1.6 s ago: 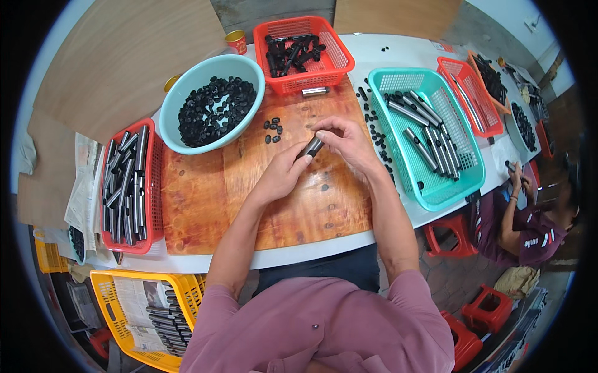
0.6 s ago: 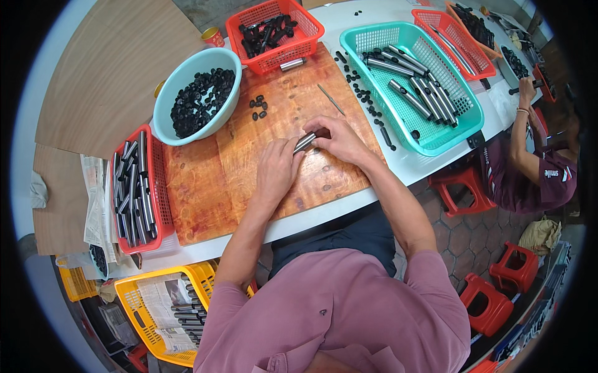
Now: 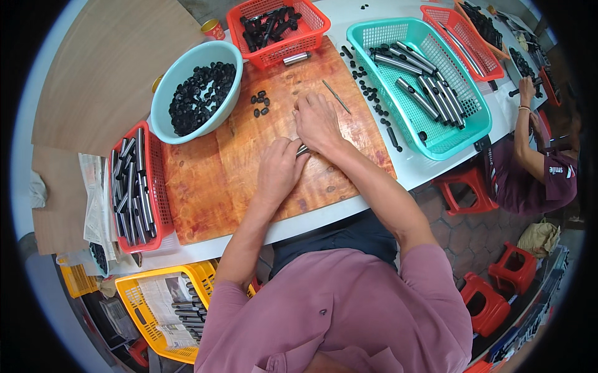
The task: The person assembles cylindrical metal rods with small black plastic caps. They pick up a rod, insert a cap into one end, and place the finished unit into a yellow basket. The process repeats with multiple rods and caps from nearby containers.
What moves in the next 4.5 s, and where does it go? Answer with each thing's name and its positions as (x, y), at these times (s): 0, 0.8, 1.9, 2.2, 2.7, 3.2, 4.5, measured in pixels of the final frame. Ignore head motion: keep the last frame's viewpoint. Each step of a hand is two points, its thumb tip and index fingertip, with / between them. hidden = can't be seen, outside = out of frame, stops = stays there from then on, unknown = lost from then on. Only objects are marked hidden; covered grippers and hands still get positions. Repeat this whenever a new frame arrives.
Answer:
steel rod with black cap: (301, 149) (303, 152) (293, 138) (299, 163) (308, 158) (286, 116) (302, 118)
short steel sleeve: (296, 58) (296, 58) (296, 58) (296, 58) (296, 58) (296, 58) (297, 82)
left hand: (307, 156)/(301, 143) (309, 157)/(303, 145) (297, 145)/(291, 134) (296, 154)/(312, 144) (316, 172)/(318, 155) (292, 112)/(289, 100) (313, 133)/(313, 115)
right hand: (297, 113)/(300, 106) (299, 113)/(304, 104) (311, 96)/(313, 96) (313, 96)/(315, 101) (309, 99)/(311, 106) (299, 70)/(295, 62) (300, 87)/(294, 69)

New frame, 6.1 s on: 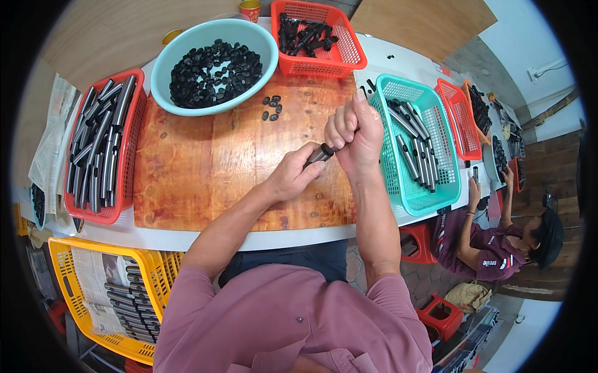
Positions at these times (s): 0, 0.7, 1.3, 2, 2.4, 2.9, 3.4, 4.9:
steel rod with black cap: (317, 157) (318, 157) (289, 144) (285, 145) (290, 162) (98, 266) (114, 265) (112, 244)
short steel sleeve: (340, 138) (343, 137) (325, 103) (311, 79) stops
left hand: (322, 165)/(321, 159) (322, 162)/(319, 152) (277, 120)/(297, 119) (278, 118)/(295, 120) (297, 142)/(302, 143) (94, 258)/(81, 250) (107, 261)/(98, 265) (107, 238)/(100, 242)
right hand: (361, 91)/(356, 126) (370, 92)/(363, 127) (296, 98)/(309, 88) (299, 119)/(306, 119) (313, 118)/(315, 111) (313, 111)/(317, 107) (314, 112)/(319, 109) (314, 114)/(319, 112)

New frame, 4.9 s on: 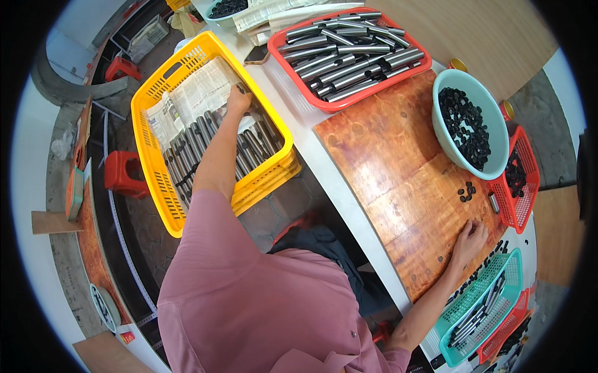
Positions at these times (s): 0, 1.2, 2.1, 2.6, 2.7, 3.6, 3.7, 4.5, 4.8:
steel rod with black cap: (479, 309) (479, 309) (479, 309) (479, 309) (479, 309) (478, 238) (472, 232) stops
left hand: (253, 94)/(242, 88) (252, 94)/(242, 87) (330, 74)/(336, 66) (435, 203)/(440, 201) (436, 206)/(439, 204) (478, 219)/(482, 227) (475, 216)/(478, 224) stops
right hand: (472, 222)/(474, 225) (472, 222)/(474, 225) (467, 221)/(469, 221) (495, 303)/(497, 301) (484, 315)/(485, 313) (464, 241)/(464, 239) (458, 235)/(456, 236) (451, 232)/(454, 231) (450, 231)/(453, 230)

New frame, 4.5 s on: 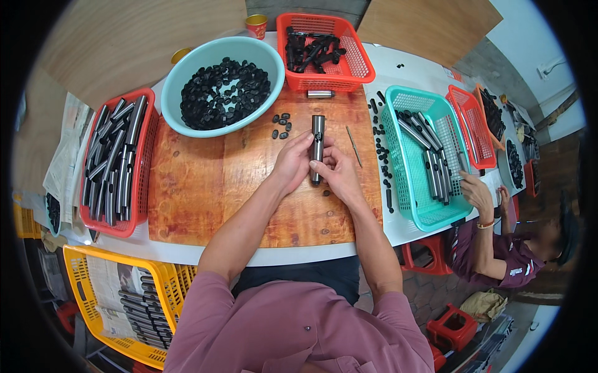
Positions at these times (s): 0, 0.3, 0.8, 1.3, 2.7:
left hand: (310, 133)/(324, 130) (309, 134)/(322, 133) (314, 142)/(329, 136) (312, 146)/(327, 139) (299, 131)/(319, 126)
right hand: (312, 164)/(315, 159) (311, 164)/(314, 158) (310, 171)/(316, 157) (310, 173)/(317, 154) (317, 135)/(316, 129)

